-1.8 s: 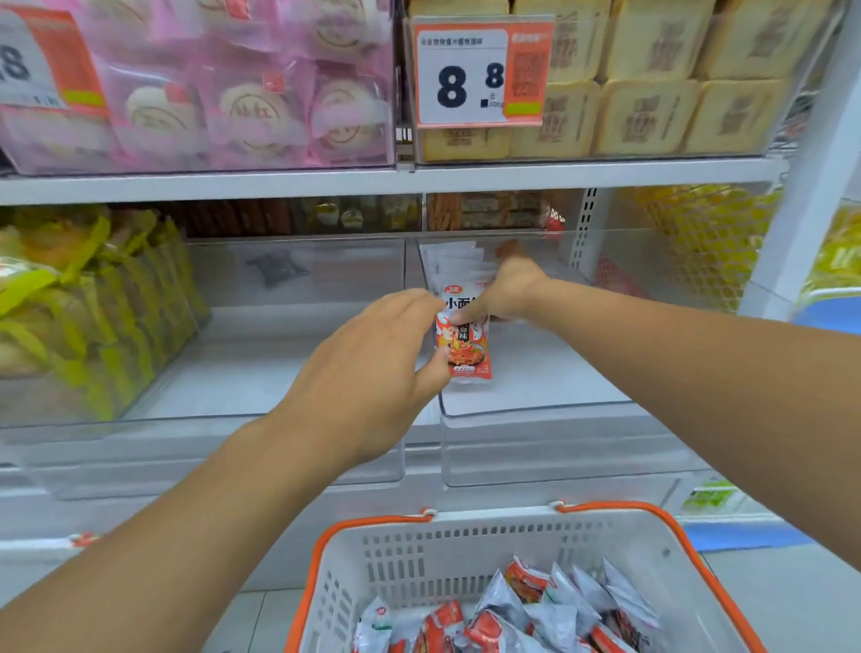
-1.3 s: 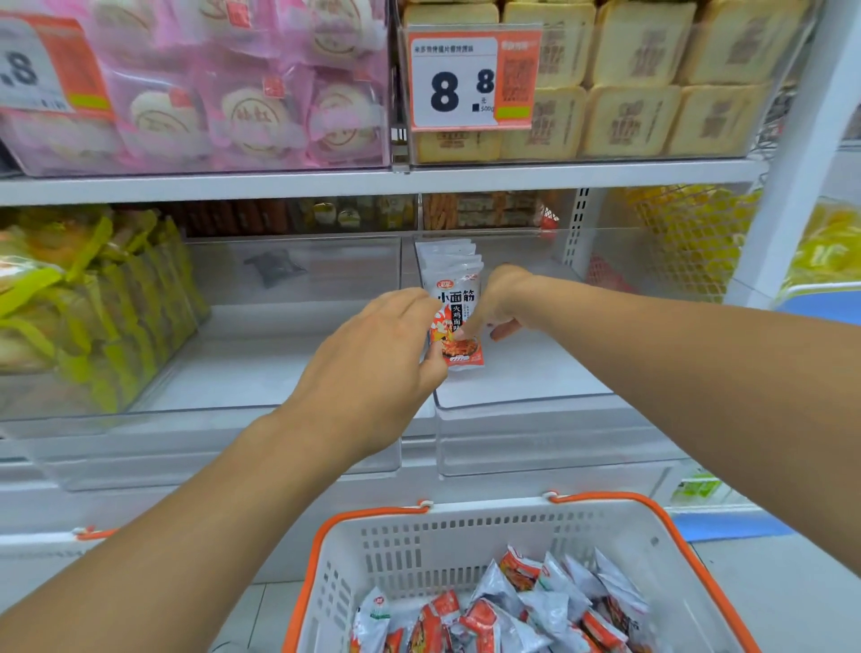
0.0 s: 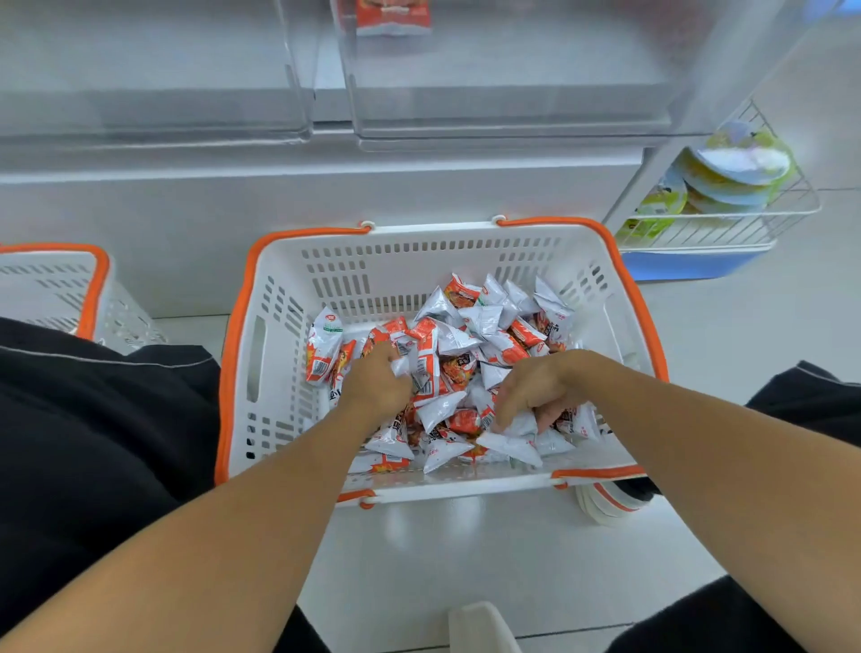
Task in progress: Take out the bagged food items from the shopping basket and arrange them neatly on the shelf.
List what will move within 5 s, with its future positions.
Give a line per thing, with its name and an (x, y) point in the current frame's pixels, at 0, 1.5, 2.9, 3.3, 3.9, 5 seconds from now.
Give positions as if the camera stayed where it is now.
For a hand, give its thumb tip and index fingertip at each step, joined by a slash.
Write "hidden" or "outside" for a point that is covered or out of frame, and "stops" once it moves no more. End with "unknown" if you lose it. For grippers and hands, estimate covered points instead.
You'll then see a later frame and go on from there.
white and orange snack packets: (518, 420) (523, 184) (414, 30) (419, 42) (405, 16) (405, 16)
left hand: (405, 374)/(398, 362) outside outside outside outside (412, 355)/(400, 341)
right hand: (491, 437)/(497, 418) outside outside outside outside (439, 327)/(447, 324)

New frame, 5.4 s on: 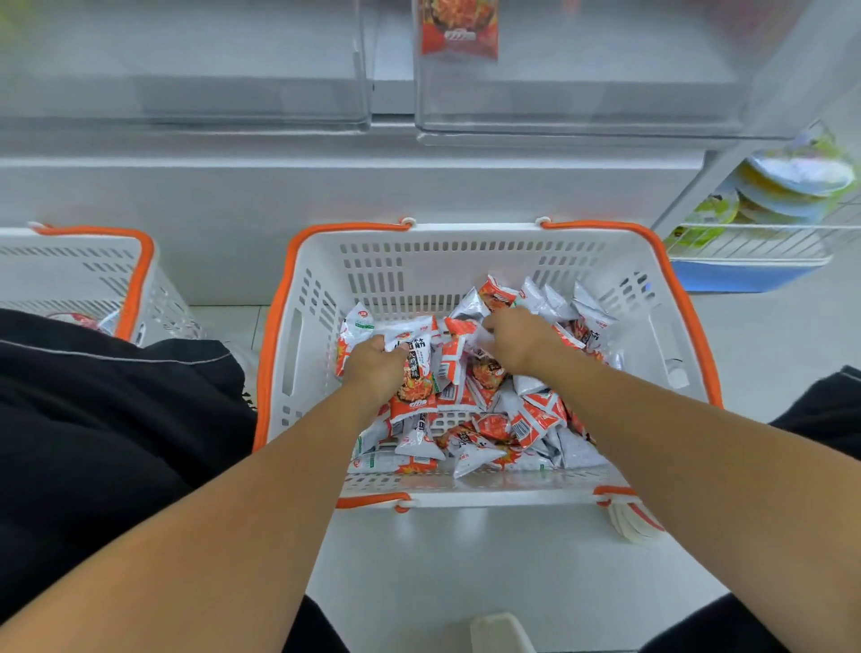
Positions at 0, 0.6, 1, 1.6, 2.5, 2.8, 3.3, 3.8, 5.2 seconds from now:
white and orange snack packets: (413, 370) (552, 223) outside hidden outside outside outside stops
left hand: (403, 339)/(385, 334) (544, 168)/(555, 203) (655, 40)/(632, 8) outside outside outside outside (462, 424)/(440, 358) (508, 64)/(533, 81)
right hand: (486, 339)/(497, 349) (586, 155)/(581, 183) outside outside outside outside outside (528, 382)/(519, 330) (577, 149)/(632, 73)

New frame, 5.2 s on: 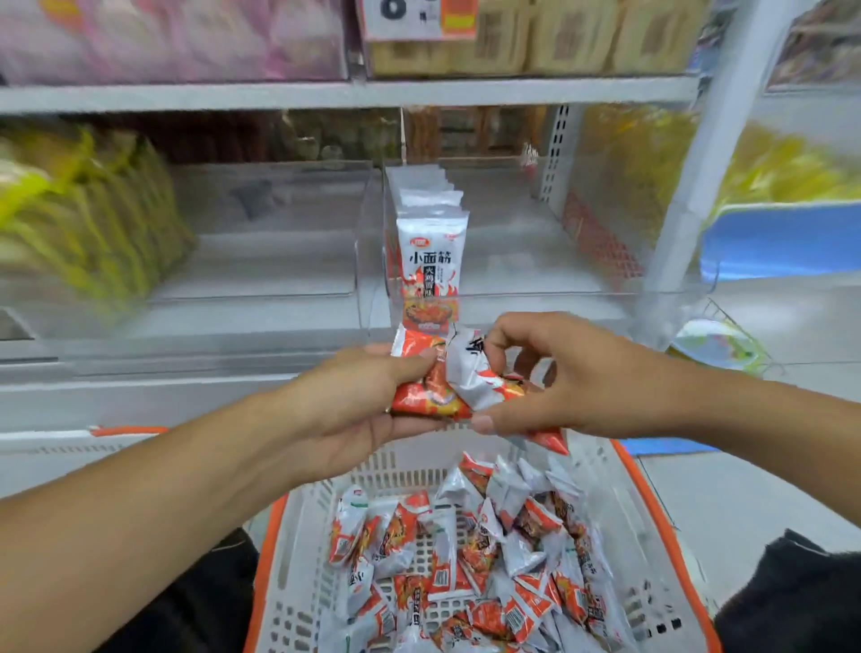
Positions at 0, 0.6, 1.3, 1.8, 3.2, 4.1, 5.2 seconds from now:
white and orange snack packets: (464, 381) (521, 273) (520, 304) (534, 342) (450, 201) (432, 292) (432, 292)
left hand: (441, 356)/(458, 359) (499, 342)/(497, 252) (499, 366)/(511, 289) (542, 371)/(531, 319) (409, 249)/(396, 168) (404, 248)/(402, 249) (441, 576)/(422, 517)
right hand: (470, 422)/(500, 374) (498, 204)/(533, 213) (497, 212)/(520, 223) (550, 143)/(587, 206) (444, 205)/(467, 178) (440, 193)/(459, 231) (534, 600)/(514, 516)

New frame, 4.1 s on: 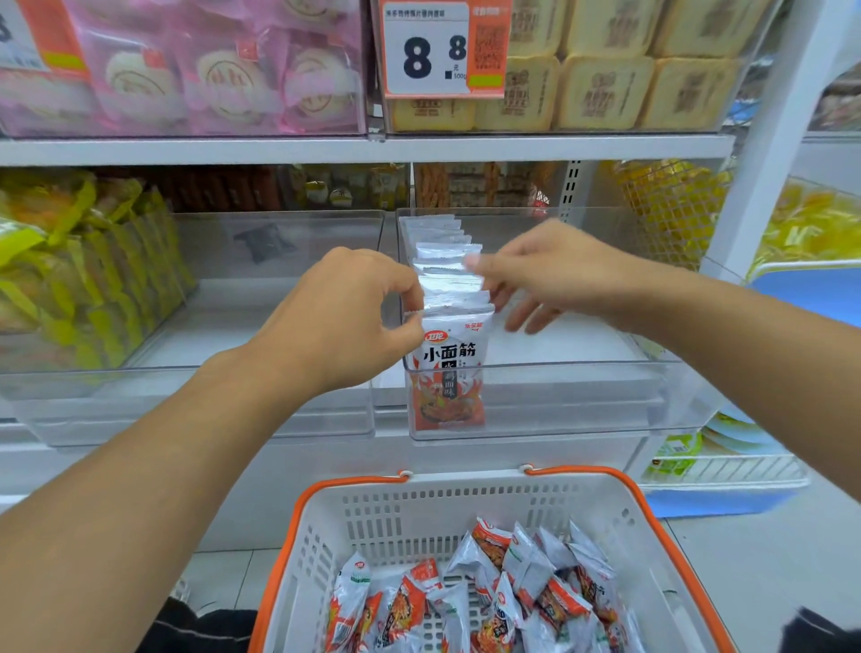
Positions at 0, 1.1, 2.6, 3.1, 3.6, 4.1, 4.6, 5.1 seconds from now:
white and orange snack packet: hidden hidden (549, 542) (594, 502) (587, 428) (578, 415) (569, 423) (590, 403)
white and orange snack packet: hidden hidden (483, 577) (496, 493) (538, 443) (546, 474) (554, 402) (576, 377)
left hand: (424, 314)/(421, 314) outside/(434, 604) (495, 512)/(498, 511) (532, 403)/(557, 416) (595, 480)/(587, 437) (600, 378)/(652, 441) (595, 526)/(600, 454) (636, 473)/(615, 433)
right hand: (464, 255)/(483, 293) outside/(538, 603) (559, 517)/(559, 537) (612, 448)/(579, 443) (607, 374)/(587, 370) (594, 347)/(587, 352) (619, 363)/(628, 378) (630, 400)/(600, 365)

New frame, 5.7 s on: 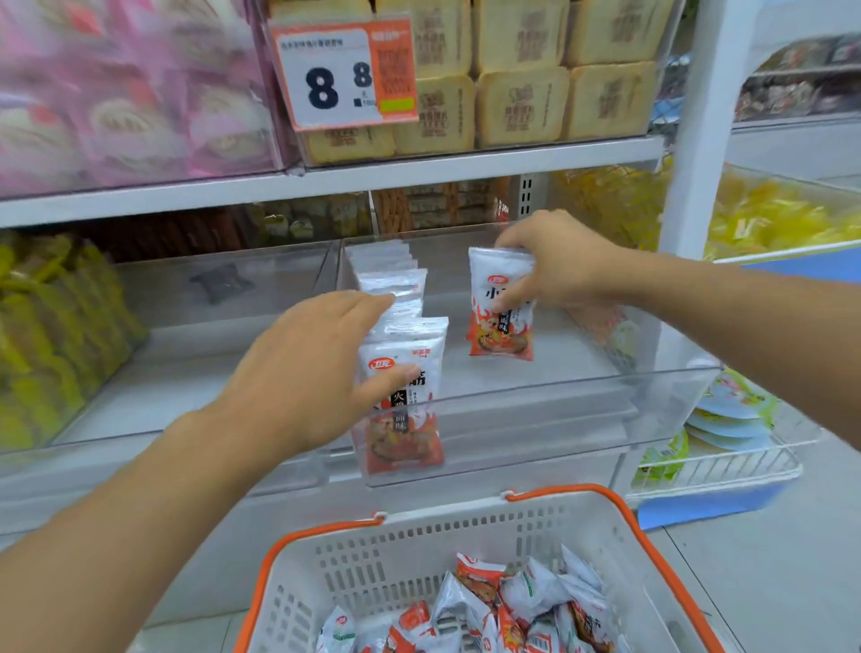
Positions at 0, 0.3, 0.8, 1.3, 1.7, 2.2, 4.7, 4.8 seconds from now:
white and orange snack packet: (502, 304) (450, 287) (438, 280) (444, 284) stops
white and orange snack packets: hidden hidden hidden hidden hidden outside (509, 446) (513, 435)
left hand: (423, 366)/(396, 284) (414, 363)/(384, 314) (418, 372)/(390, 308) (429, 379)/(400, 364) outside outside (536, 390)/(575, 505) (590, 501)/(569, 512)
right hand: (491, 310)/(515, 282) (434, 288)/(438, 232) (433, 278)/(447, 226) (568, 414)/(582, 399) outside/(518, 640) outside (512, 367)/(511, 375) (515, 361)/(514, 369)

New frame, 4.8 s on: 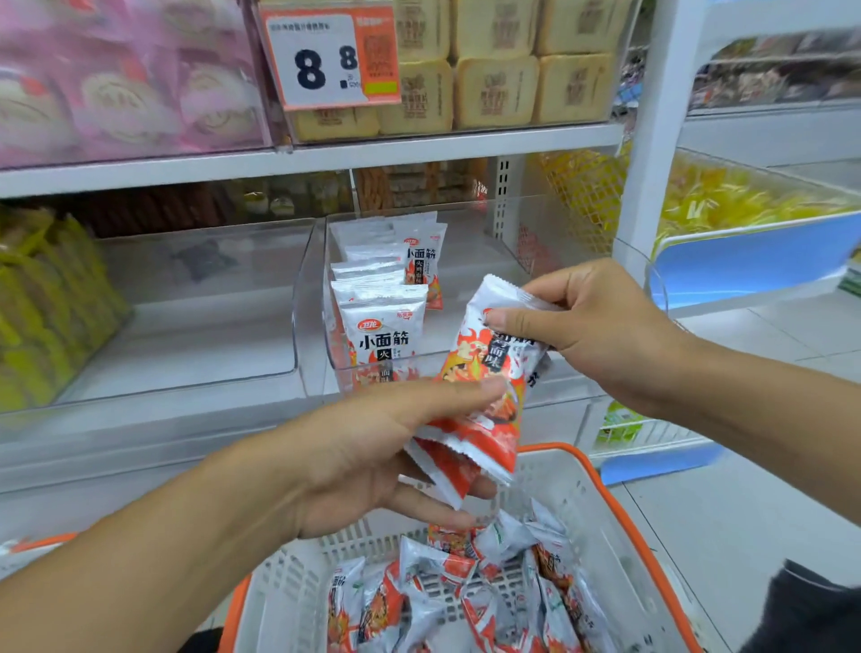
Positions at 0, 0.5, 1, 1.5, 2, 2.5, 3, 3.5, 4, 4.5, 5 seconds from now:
white and orange snack packets: (484, 384) (489, 359) (533, 244) (430, 278) stops
white and orange snack packet: hidden hidden hidden hidden hidden hidden outside (427, 623) (416, 419) (468, 383) (500, 369)
white and orange snack packet: hidden hidden hidden hidden hidden hidden (466, 629) (492, 575) (500, 376) (521, 294) (525, 300)
left hand: (539, 417)/(527, 435) (494, 419)/(492, 383) (397, 302)/(382, 235) (381, 320)/(369, 262) (379, 329)/(371, 274) outside/(399, 611) outside (432, 643)/(420, 595) (422, 384)/(432, 381) (432, 345)/(453, 346) (451, 333)/(478, 324)
right hand: (487, 321)/(486, 328) (506, 304)/(494, 271) (536, 257)/(539, 225) (419, 270)/(415, 222) (439, 271)/(442, 221) (510, 647)/(495, 583) outside/(470, 616) (510, 565)/(483, 553) (482, 330)/(487, 342) (516, 284)/(529, 263) (561, 316)/(531, 277)

